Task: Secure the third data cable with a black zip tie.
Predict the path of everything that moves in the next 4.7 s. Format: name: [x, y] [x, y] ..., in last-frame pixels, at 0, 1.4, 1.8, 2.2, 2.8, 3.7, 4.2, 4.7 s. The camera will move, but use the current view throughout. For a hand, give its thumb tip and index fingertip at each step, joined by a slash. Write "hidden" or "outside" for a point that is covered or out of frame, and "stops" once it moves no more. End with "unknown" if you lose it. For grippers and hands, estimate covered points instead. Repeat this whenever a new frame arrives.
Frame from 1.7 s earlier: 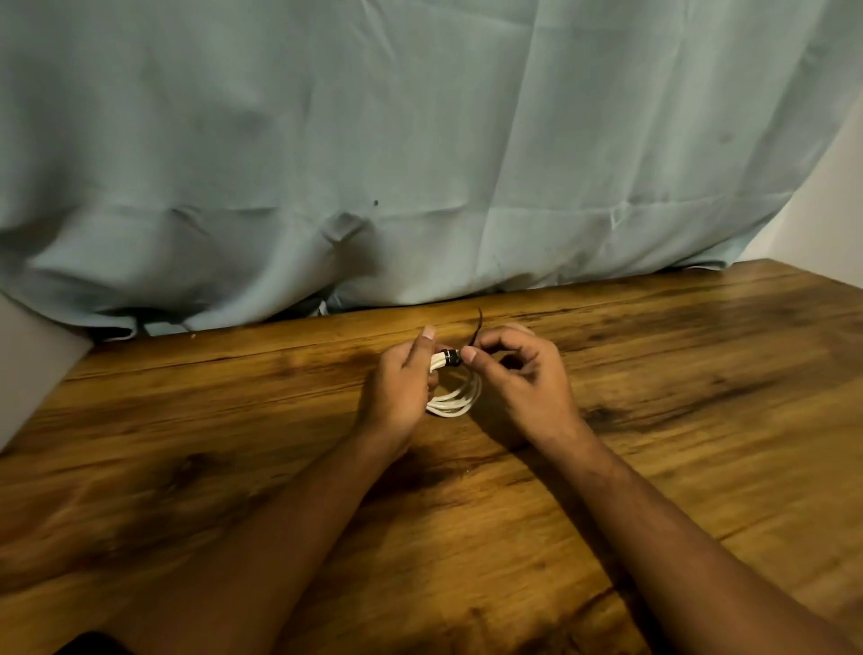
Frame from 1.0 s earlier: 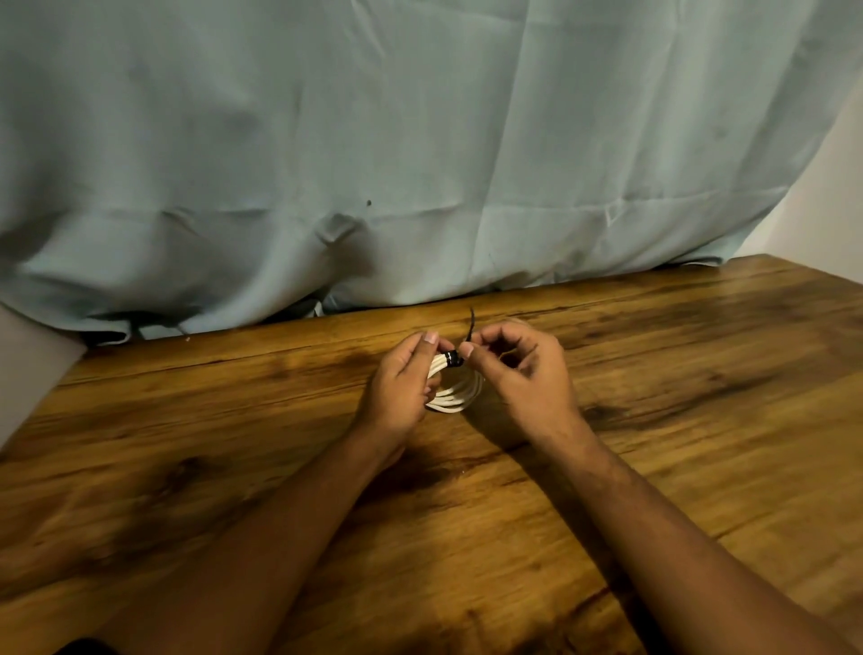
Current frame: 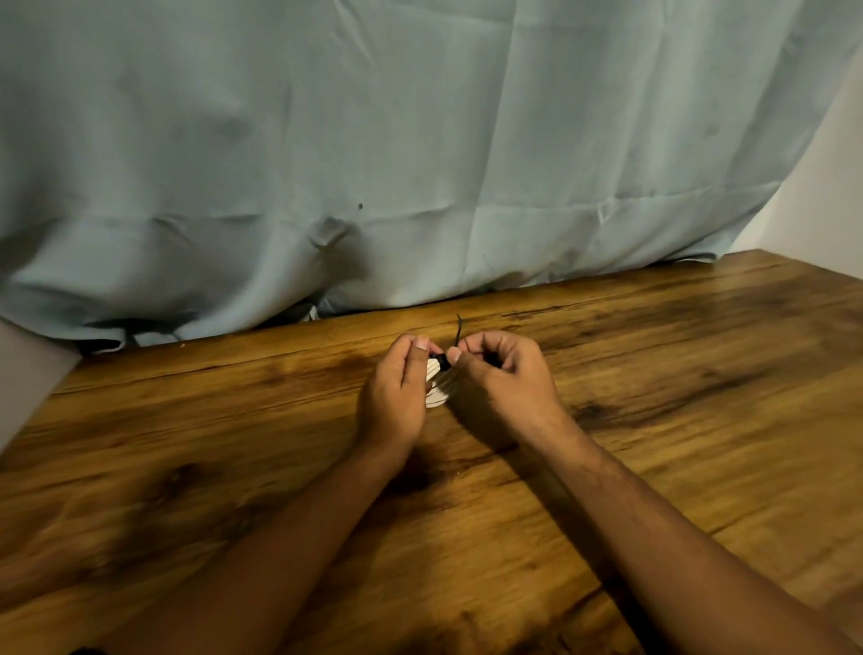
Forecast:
right hand: [450, 350]/[453, 360] [467, 350]/[467, 335] [469, 357]/[462, 347] [478, 363]/[465, 353] [480, 364]/[466, 355] [454, 361]/[446, 357] [468, 364]/[462, 358] [458, 362]/[453, 360]

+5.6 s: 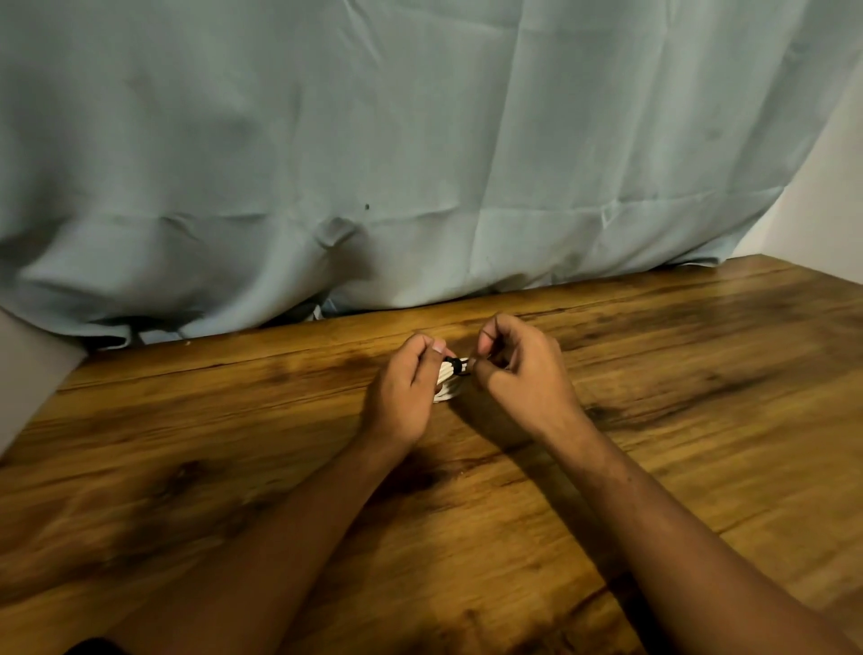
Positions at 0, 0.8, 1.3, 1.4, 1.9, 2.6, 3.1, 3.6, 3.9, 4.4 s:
left hand: [438, 339]/[448, 360] [438, 339]/[444, 360] [432, 337]/[445, 360] [434, 336]/[444, 359] [416, 319]/[450, 361] [429, 316]/[450, 356] [434, 314]/[454, 357] [425, 321]/[452, 359] [426, 319]/[453, 358] [421, 313]/[455, 357]
right hand: [476, 365]/[482, 358] [473, 364]/[475, 358] [473, 363]/[469, 356] [470, 363]/[465, 357] [459, 369]/[448, 356] [457, 375]/[446, 362] [458, 379]/[451, 368] [471, 365]/[468, 357] [471, 361]/[464, 358] [473, 366]/[471, 358]

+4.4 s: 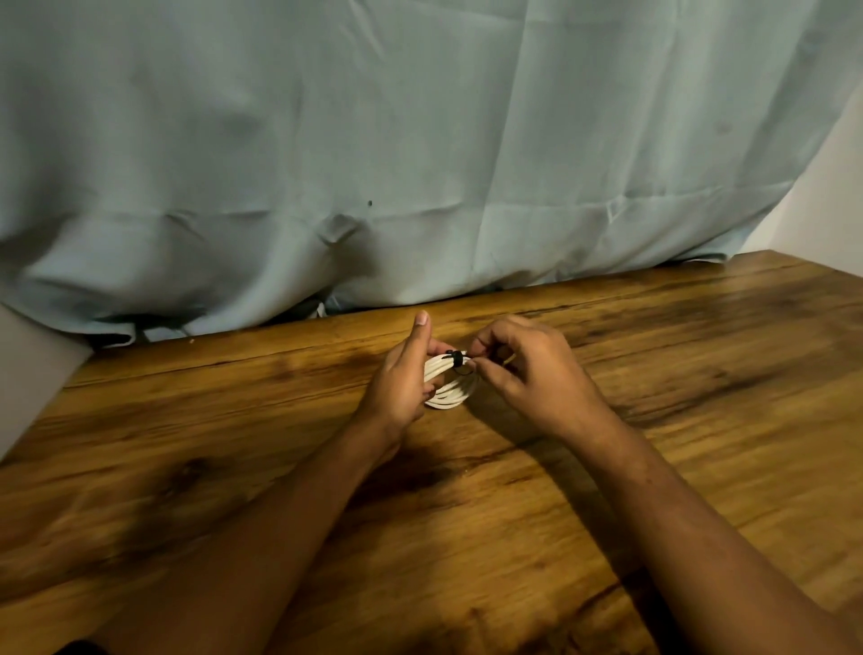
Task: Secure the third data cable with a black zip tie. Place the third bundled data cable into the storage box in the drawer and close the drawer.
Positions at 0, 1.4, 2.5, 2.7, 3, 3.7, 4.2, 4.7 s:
coiled white data cable: [449, 380] [447, 385] [476, 402] [468, 400] [448, 383] [464, 382] [671, 457] outside
black zip tie: [457, 358] [454, 369] [490, 374] [473, 373] [447, 352] [467, 351] [683, 417] outside
left hand: [424, 310]/[458, 354] [434, 304]/[463, 369] [475, 350]/[478, 394] [458, 348]/[465, 385] [427, 338]/[449, 361] [443, 372]/[441, 357] [611, 423]/[607, 419] outside
right hand: [477, 363]/[475, 356] [457, 374]/[454, 363] [484, 339]/[489, 342] [485, 344]/[487, 357] [471, 362]/[471, 381] [492, 359]/[499, 366] [680, 421]/[664, 444] outside

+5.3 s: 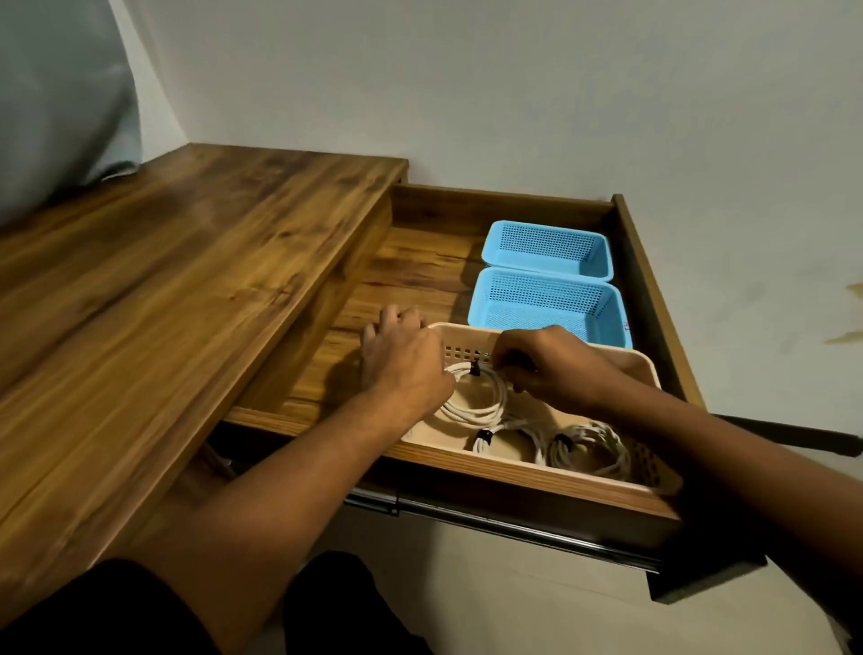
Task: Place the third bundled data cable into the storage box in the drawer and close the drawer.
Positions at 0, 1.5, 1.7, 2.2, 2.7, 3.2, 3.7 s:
coiled white data cable: [472, 394] [494, 431] [494, 431] [494, 431] [494, 431] hidden hidden
black zip tie: [475, 367] [498, 409] [498, 409] [498, 409] [498, 409] hidden hidden
wooden drawer: [472, 358] [472, 358] [472, 358] [471, 350] [368, 328] [325, 330] [315, 317]
left hand: [452, 371]/[441, 355] [758, 473]/[748, 412] [819, 550]/[785, 465] [764, 559]/[695, 492] [495, 487]/[467, 445] [272, 429]/[286, 407] [225, 437]/[236, 407]
right hand: [505, 371]/[497, 368] [710, 356]/[702, 350] [708, 392]/[696, 366] [649, 396]/[641, 360] [484, 370]/[473, 327] [329, 360]/[315, 313] [316, 363]/[301, 317]

